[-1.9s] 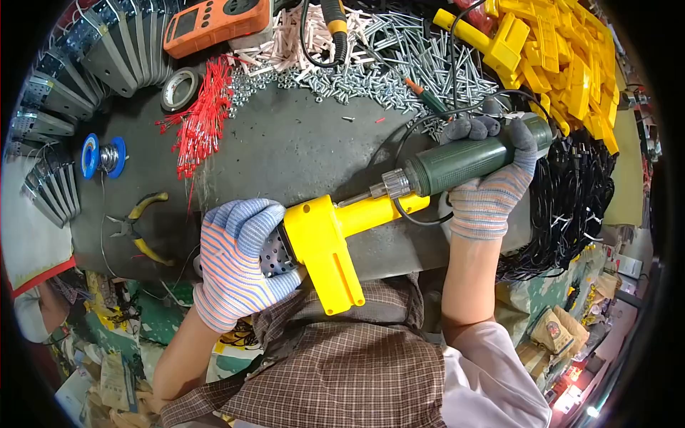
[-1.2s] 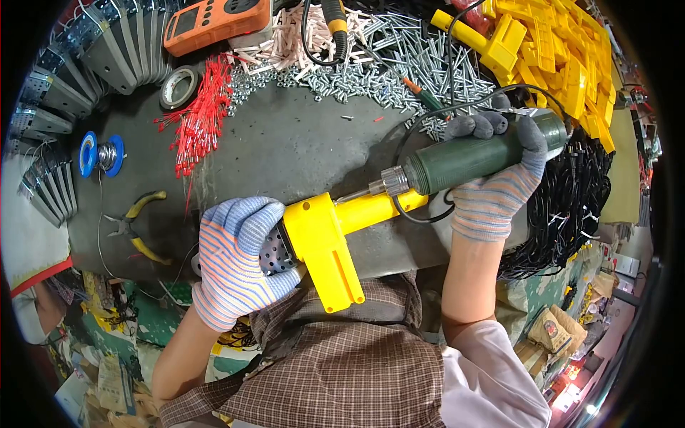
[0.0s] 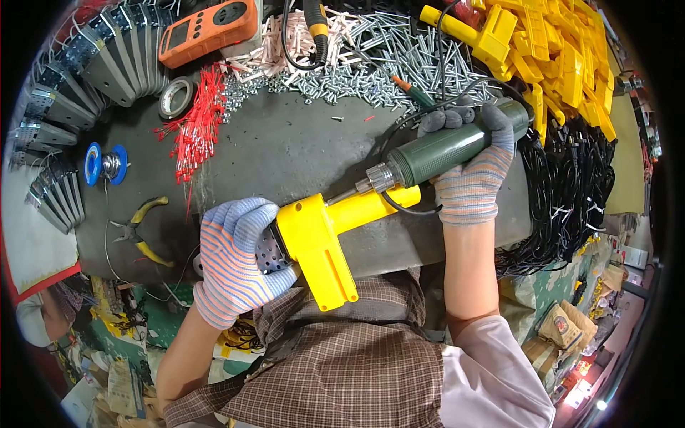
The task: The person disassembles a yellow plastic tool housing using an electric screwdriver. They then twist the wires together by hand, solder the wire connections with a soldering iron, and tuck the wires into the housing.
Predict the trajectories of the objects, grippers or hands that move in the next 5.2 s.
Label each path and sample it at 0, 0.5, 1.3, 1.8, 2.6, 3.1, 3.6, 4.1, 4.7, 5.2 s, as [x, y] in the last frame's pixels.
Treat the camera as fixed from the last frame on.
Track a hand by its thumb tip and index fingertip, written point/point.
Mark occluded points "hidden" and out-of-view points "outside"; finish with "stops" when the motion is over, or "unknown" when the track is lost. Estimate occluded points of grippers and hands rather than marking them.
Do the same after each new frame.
green electric screwdriver: [445, 151] [480, 164] [487, 172] [493, 183] [491, 183] [489, 180] [502, 220] [497, 225] stops
assembled yellow welding tool with metal plate: [312, 233] [368, 230] [357, 236] stops
left hand: [288, 263]/[276, 211] [336, 255]/[332, 199] [306, 107]/[296, 100] [304, 239]/[298, 235] [315, 233]/[310, 227] [316, 231]/[313, 219] [334, 262]/[320, 249] [331, 261]/[321, 247] [251, 108]/[249, 95] [273, 190]/[266, 180]
right hand: [491, 107]/[473, 102] [517, 130]/[506, 132] [527, 143]/[507, 126] [540, 156]/[518, 134] [534, 162]/[520, 142] [535, 159]/[520, 139] [551, 201]/[535, 166] [546, 207]/[529, 173] stops

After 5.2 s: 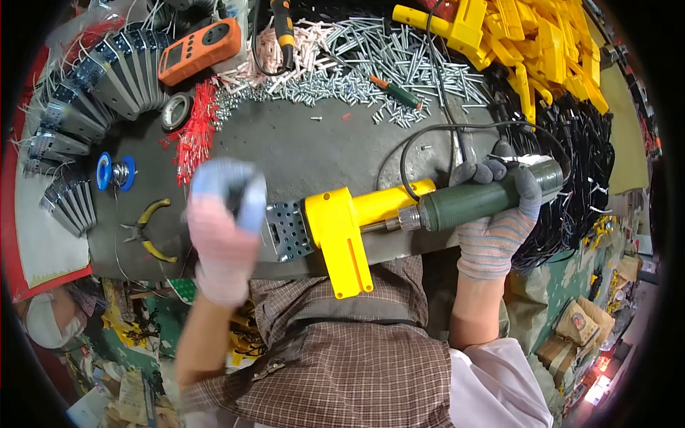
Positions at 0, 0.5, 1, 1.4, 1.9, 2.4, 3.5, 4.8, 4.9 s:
green electric screwdriver: [475, 201] [479, 202] [480, 203] [478, 203] [477, 202] [520, 186] [506, 148] stops
assembled yellow welding tool with metal plate: [334, 223] [333, 224] [333, 223] [330, 224] [328, 224] [327, 229] [221, 246] [187, 324] [202, 303]
black power cord with plug: hidden hidden hidden hidden hidden hidden [352, 136] [459, 189] [402, 52]
left hand: [253, 182]/[247, 174] [301, 250]/[292, 250] [306, 250]/[296, 254] [303, 250]/[295, 248] [305, 252]/[297, 240] [290, 267]/[266, 237] [215, 272]/[171, 238] [105, 192]/[124, 174] [116, 177]/[118, 176]
right hand: [526, 174]/[507, 148] [525, 176]/[507, 152] [529, 179]/[509, 159] [523, 181]/[511, 162] [524, 178]/[511, 157] [570, 156]/[548, 137] [388, 160]/[385, 121] [362, 257]/[326, 219] [258, 150]/[243, 114]

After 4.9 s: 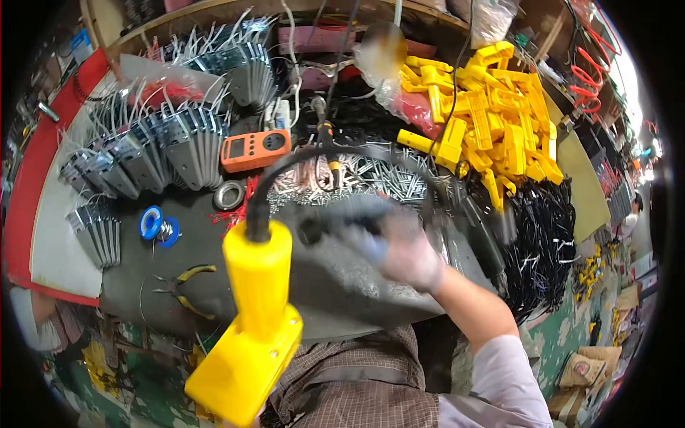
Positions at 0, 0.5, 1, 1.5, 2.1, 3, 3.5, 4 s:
assembled yellow welding tool with metal plate: [253, 348] [297, 311] [286, 311] [286, 311] [286, 311] [286, 311] [272, 314] [281, 307]
black power cord with plug: [412, 187] [304, 131] [294, 135] [286, 144] [233, 174] stops
green dot sticker sheet: [217, 347] [217, 347] [217, 347] [226, 346] [234, 353] [229, 349] stops
left hand: [189, 232]/[187, 232] [299, 342]/[277, 325] [272, 363]/[263, 351] [217, 359]/[211, 351] [225, 375]/[227, 366] [224, 370]/[220, 360] [269, 331]/[242, 297] [193, 203]/[219, 178]
right hand: [338, 239]/[326, 217] [276, 85]/[269, 95] [268, 93]/[257, 108] [257, 102]/[254, 115] [241, 371]/[229, 359] [223, 355]/[214, 345] [271, 304]/[268, 295] [322, 359]/[306, 356]

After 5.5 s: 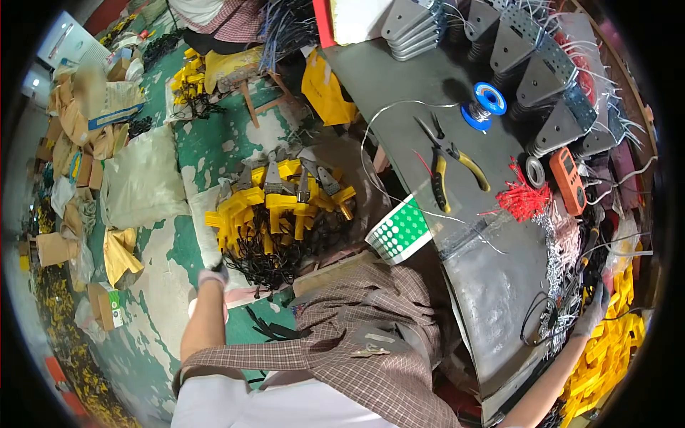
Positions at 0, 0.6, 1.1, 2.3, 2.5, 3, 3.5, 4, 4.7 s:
perforated metal heating plate with white wires: hidden [472, 10] [419, 4] hidden hidden hidden [514, 351] [507, 326] [496, 321]
left hand: [211, 257]/[212, 258] [511, 130]/[510, 114] [426, 26]/[396, 7] unknown
right hand: [601, 283]/[601, 279] [516, 343]/[521, 336] [518, 343]/[526, 340] unknown

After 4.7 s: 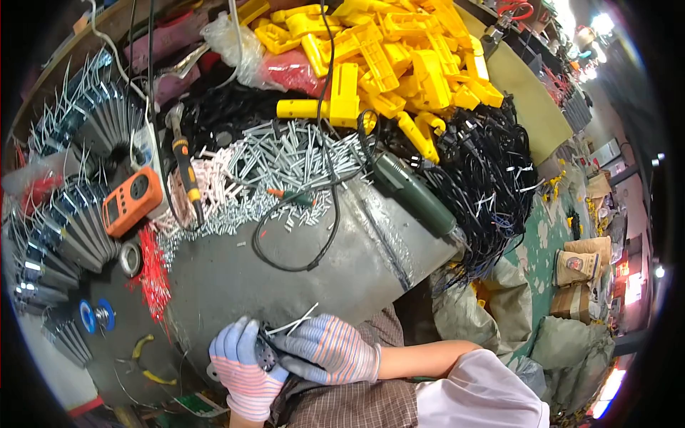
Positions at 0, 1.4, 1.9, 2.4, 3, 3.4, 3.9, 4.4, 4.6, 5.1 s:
perforated metal heating plate with white wires: [263, 349] [238, 361] [238, 361] [238, 361] [238, 361] [238, 361] [238, 361] [238, 361] [238, 361] [255, 352]
yellow plastic housing half: hidden [184, 331] [217, 308] [233, 307] [205, 326] [205, 315] [232, 302] [256, 318] [302, 309] [280, 309]
left hand: [289, 354]/[252, 325] [198, 370]/[165, 356] [231, 351]/[194, 336] [244, 348]/[205, 334] [224, 360]/[186, 357] [217, 356]/[184, 348] [249, 344]/[217, 342] [256, 367]/[206, 338] [258, 382]/[198, 334] [292, 356]/[252, 324]
right hand: [290, 364]/[281, 339] [276, 171]/[277, 169] [283, 167]/[283, 165] [261, 288]/[259, 271] [261, 218]/[247, 205] [275, 168]/[271, 158] [252, 323]/[255, 309] [290, 334]/[253, 319] [331, 339]/[313, 309] [298, 326]/[293, 300]

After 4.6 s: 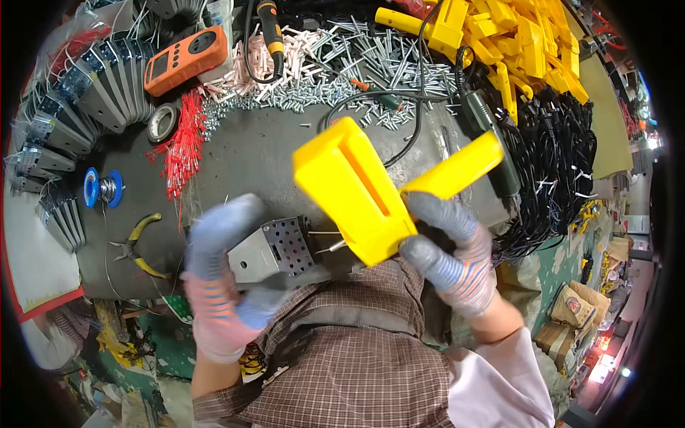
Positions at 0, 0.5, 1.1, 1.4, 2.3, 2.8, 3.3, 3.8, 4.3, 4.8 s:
green electric screwdriver: [491, 137] [491, 137] [491, 137] [489, 138] [477, 199] [466, 199] [480, 185] [463, 169] stops
perforated metal heating plate with white wires: [273, 251] [285, 255] [295, 260] [294, 260] [291, 259] [288, 257] [288, 257] [288, 255] [265, 248] [265, 248]
yellow plastic housing half: [380, 203] [336, 206] [336, 218] stops
left hand: [295, 288]/[231, 202] [327, 271]/[295, 217] [331, 262]/[307, 219] unknown
right hand: [403, 251]/[399, 205] [354, 232]/[353, 200] [450, 212]/[446, 188] [486, 161]/[500, 122] [530, 173]/[507, 145] [517, 172]/[494, 146] [535, 160]/[510, 127] [513, 136]/[491, 120] [500, 135]/[474, 113] [507, 137]/[483, 116]

